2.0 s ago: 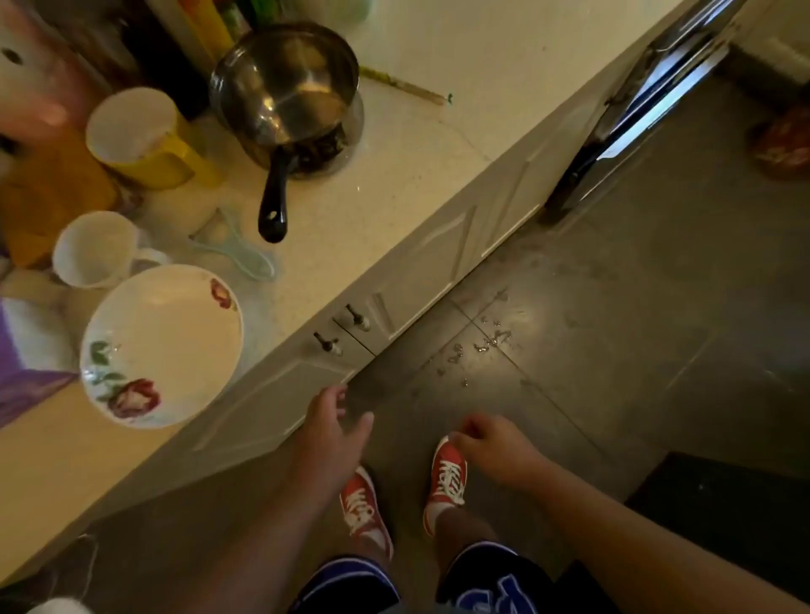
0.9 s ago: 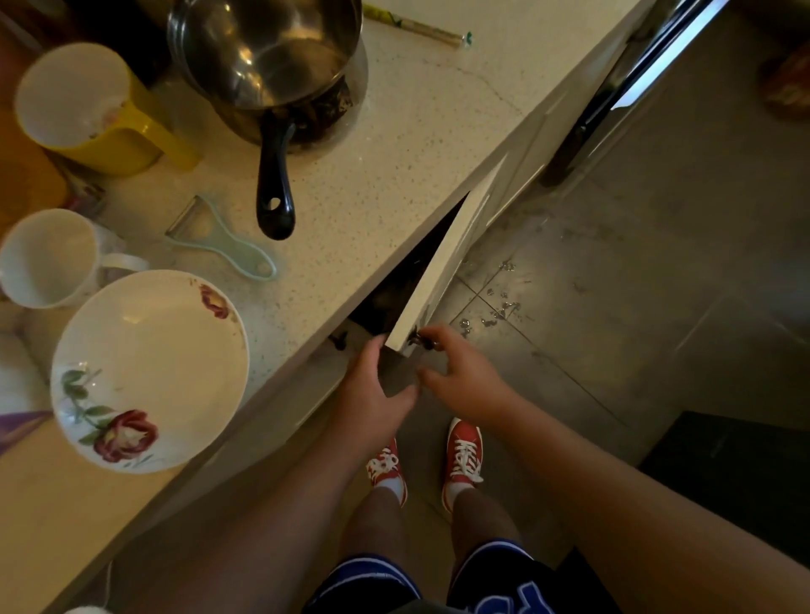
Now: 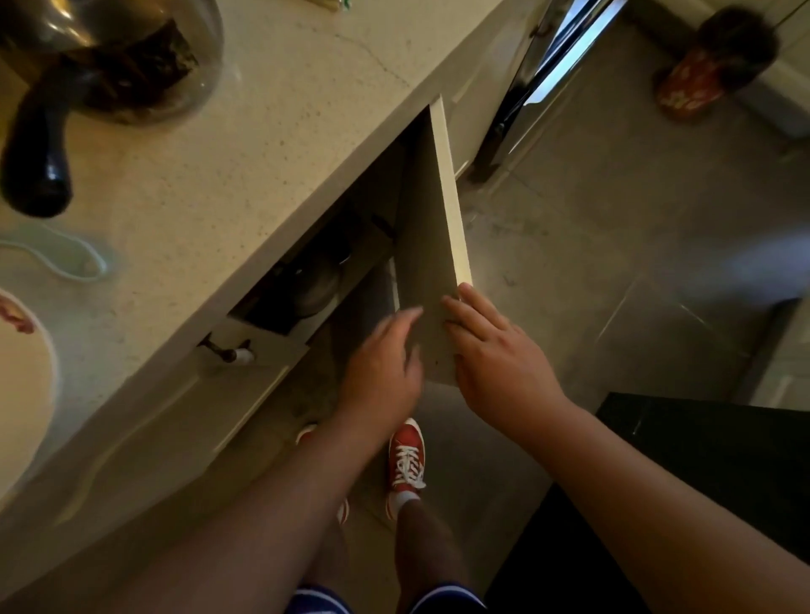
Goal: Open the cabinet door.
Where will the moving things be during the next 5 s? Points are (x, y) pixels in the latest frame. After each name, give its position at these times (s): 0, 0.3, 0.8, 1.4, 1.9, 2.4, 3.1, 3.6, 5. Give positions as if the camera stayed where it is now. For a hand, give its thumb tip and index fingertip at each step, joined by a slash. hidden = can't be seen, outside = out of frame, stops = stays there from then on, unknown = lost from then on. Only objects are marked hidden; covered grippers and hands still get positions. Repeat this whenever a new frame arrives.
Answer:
white cabinet door, right-hinged: (428, 247) (450, 243) (500, 217) (539, 199) (471, 229) stops
white cabinet door, left-hinged: (158, 437) (158, 437) (158, 437) (158, 437) (158, 437) (122, 481) (117, 599) (129, 613) outside
left hand: (422, 347)/(421, 302) (457, 282)/(495, 228) (522, 251)/(570, 183) (516, 237)/(511, 207) (288, 386)/(275, 365) (229, 467)/(181, 426) outside/(201, 589) outside outside
right hand: (463, 368)/(448, 324) (503, 357)/(479, 322) (580, 290)/(578, 260) (565, 250)/(569, 236) (300, 371)/(283, 326) (229, 384)/(209, 320) (294, 554)/(302, 552) outside outside

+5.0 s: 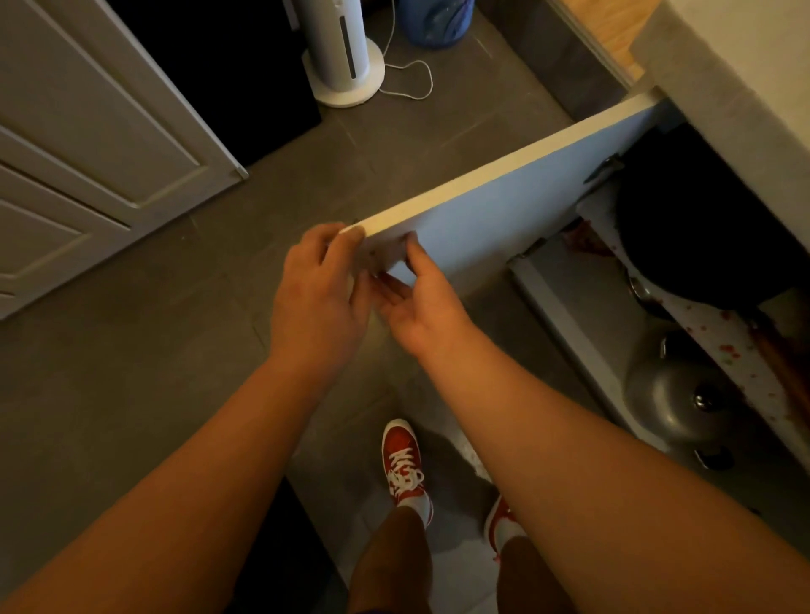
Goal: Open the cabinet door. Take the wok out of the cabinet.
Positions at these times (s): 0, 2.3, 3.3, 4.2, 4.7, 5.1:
white cabinet door, left-hinged: (506, 209) (559, 271) (559, 271) (559, 271) hidden hidden
black wok with wooden handle: (702, 228) (738, 294) outside hidden hidden hidden
right hand: (404, 235)/(385, 250) (697, 437)/(703, 436) outside unknown

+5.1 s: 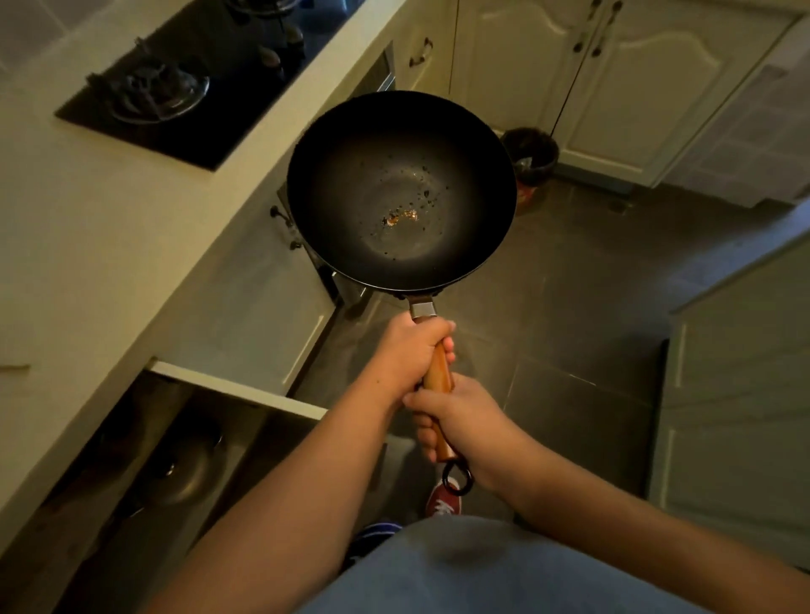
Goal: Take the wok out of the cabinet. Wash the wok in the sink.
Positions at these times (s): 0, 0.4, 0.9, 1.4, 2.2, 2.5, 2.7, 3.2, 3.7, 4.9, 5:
black wok with wooden handle: (401, 192) (474, 103) outside outside outside outside outside outside outside outside outside
left hand: (451, 324)/(452, 334) (500, 230)/(500, 233) (535, 120)/(536, 125) (596, 33)/(598, 33) outside outside outside outside outside outside outside
right hand: (403, 404)/(408, 401) (464, 291)/(467, 283) (500, 147)/(504, 141) (576, 57)/(582, 47) outside outside outside outside outside outside outside

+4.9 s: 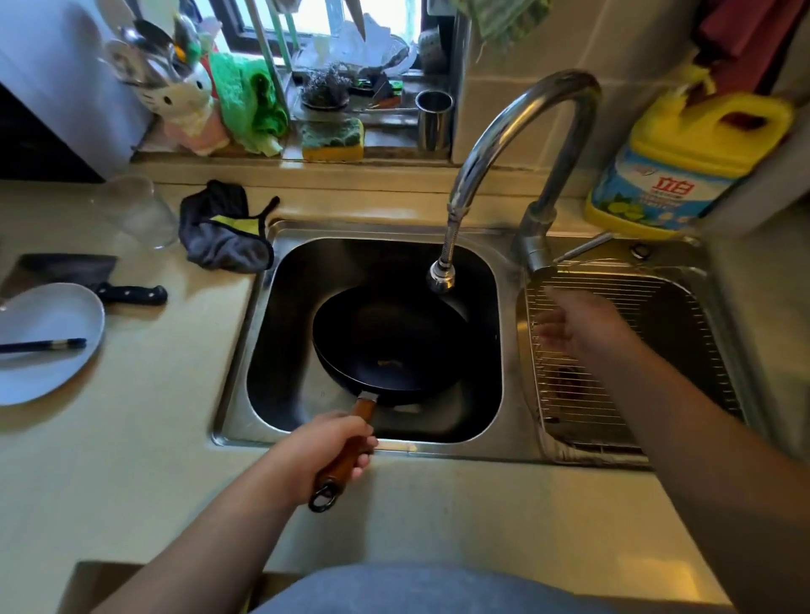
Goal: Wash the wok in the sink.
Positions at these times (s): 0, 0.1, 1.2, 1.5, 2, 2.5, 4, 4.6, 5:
black wok with wooden handle: (390, 342) (389, 343) (392, 348) (385, 345) (383, 358) (372, 344) (380, 334) (407, 344) (390, 385)
left hand: (371, 432)/(375, 430) (367, 436)/(373, 435) (353, 443)/(359, 433) (351, 441)/(356, 435) (362, 467)/(360, 434) (327, 550)/(329, 499) (333, 561)/(324, 494) (335, 575)/(348, 501) (323, 568)/(344, 540)
right hand: (543, 291)/(541, 300) (562, 262)/(566, 270) (556, 269)/(552, 273) (373, 426)/(371, 459) (338, 398)/(338, 416) (318, 448)/(314, 459) (308, 452)/(304, 459) (333, 457)/(341, 451) (321, 461)/(324, 466)

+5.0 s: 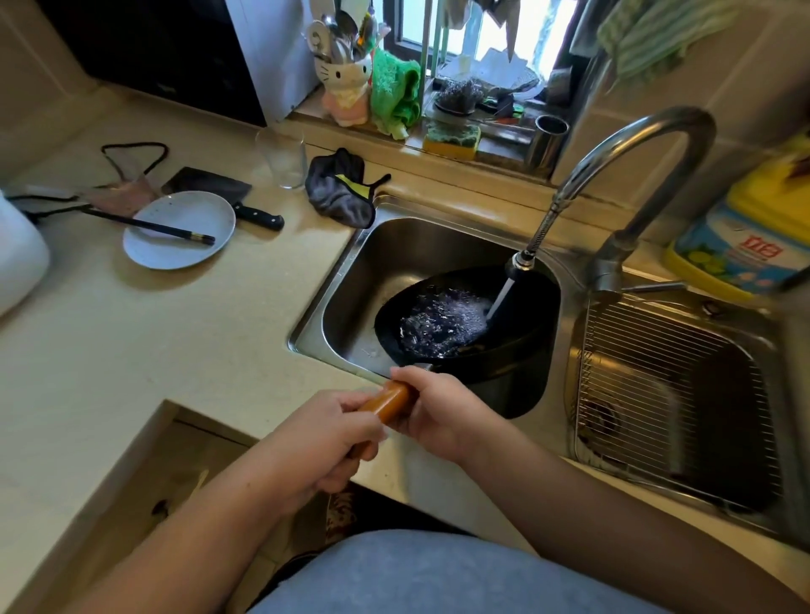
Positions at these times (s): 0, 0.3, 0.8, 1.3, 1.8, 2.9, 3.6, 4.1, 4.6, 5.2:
black wok with wooden handle: (466, 323) (446, 332) (455, 292) (465, 293) (490, 290) (528, 273) (521, 265) (486, 289) (465, 311) (446, 280)
left hand: (383, 434)/(399, 425) (394, 413)/(392, 418) (416, 401)/(421, 380) (474, 382)/(480, 346) (505, 346)/(508, 332) (515, 297)/(526, 297) (508, 246)/(512, 250) (415, 322)/(435, 298) (389, 378)/(388, 364) (395, 366)/(391, 366)
right hand: (385, 374)/(386, 379) (382, 367)/(382, 372) (392, 355)/(409, 370) (426, 330)/(438, 345) (456, 305)/(458, 322) (481, 282)/(474, 281) (476, 250)/(478, 255) (419, 298)/(425, 315) (393, 336)/(398, 351) (489, 314)/(488, 339)

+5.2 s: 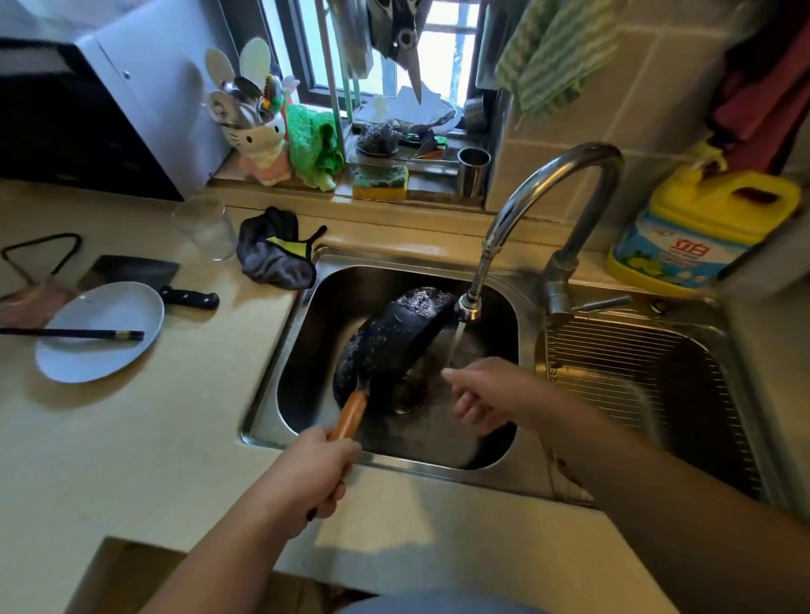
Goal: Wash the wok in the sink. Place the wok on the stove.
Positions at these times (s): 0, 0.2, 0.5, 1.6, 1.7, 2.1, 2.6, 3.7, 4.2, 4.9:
black wok with wooden handle: (392, 344) (388, 353) (389, 352) (360, 351) (356, 345) (347, 323) (350, 414) hidden hidden hidden
left hand: (354, 451)/(350, 452) (345, 454)/(345, 455) (343, 453)/(343, 453) (326, 467)/(329, 460) (323, 475)/(330, 463) (319, 479)/(316, 469) outside unknown
right hand: (444, 370)/(449, 393) (580, 305)/(574, 321) (609, 287)/(598, 297) (317, 410)/(318, 433) (315, 410)/(317, 431) (301, 398)/(315, 423) (315, 522)/(320, 549) unknown

